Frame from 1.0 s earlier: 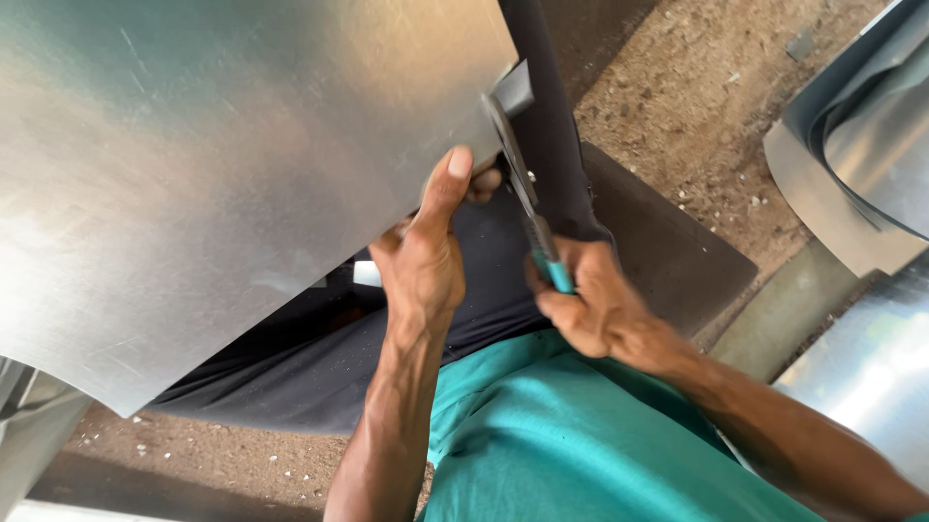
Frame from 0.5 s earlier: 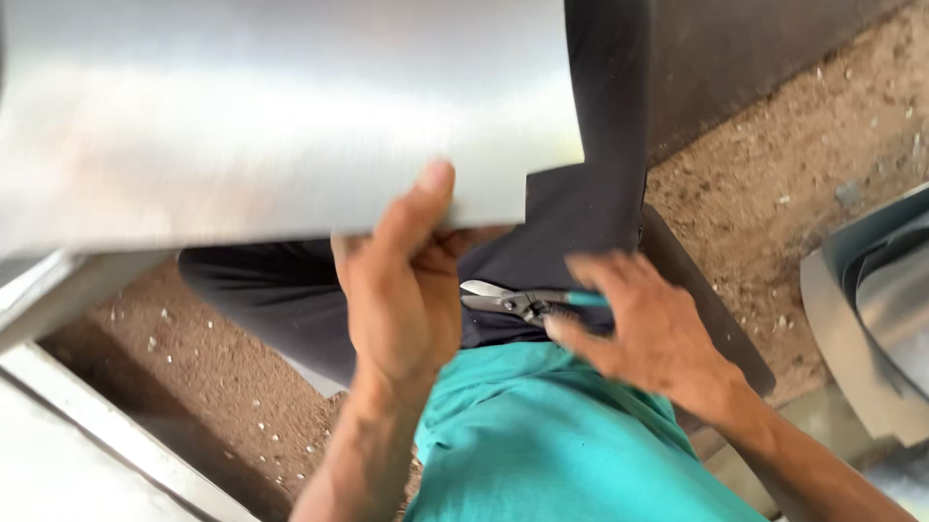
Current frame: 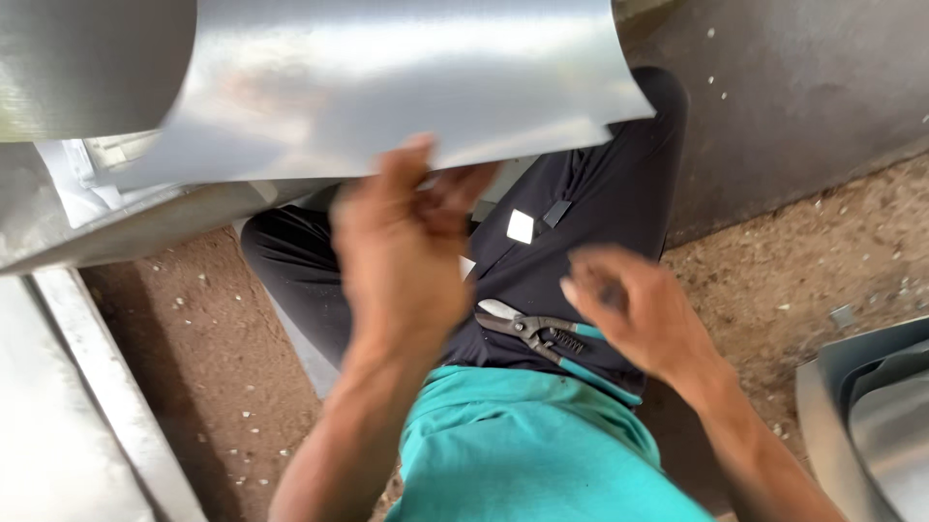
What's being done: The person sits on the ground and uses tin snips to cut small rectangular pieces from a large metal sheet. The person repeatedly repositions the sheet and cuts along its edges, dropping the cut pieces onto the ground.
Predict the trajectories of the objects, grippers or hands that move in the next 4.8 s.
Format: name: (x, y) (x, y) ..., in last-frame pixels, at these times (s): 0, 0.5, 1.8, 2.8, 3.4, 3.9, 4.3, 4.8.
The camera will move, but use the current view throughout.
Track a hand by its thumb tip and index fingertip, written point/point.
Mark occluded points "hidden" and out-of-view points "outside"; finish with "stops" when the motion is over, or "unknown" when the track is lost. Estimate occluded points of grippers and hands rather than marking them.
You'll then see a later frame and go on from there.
large metal sheet: (392, 80) (118, 208) hidden hidden hidden hidden hidden hidden
large metal sheet: hidden hidden (481, 118) (476, 143) (394, 183) (384, 198) (388, 204) (359, 175)
tin snips with teal handles: (544, 336) (544, 339) (561, 278) (562, 279) (653, 224) (601, 201) (592, 190) (620, 196)
left hand: (414, 132)/(428, 154) (228, 116)/(316, 81) (440, 243)/(406, 197) (437, 232)/(415, 205) (536, 145)/(567, 137) (546, 138)/(560, 131) (549, 140)/(564, 135) (491, 133)/(503, 138)
right hand: (565, 294)/(575, 266) (617, 392)/(609, 342) (624, 361)/(587, 318) (620, 340)/(621, 342) (654, 315)/(642, 256) (602, 297)/(598, 250) (598, 281)/(596, 246) (651, 265)/(662, 258)

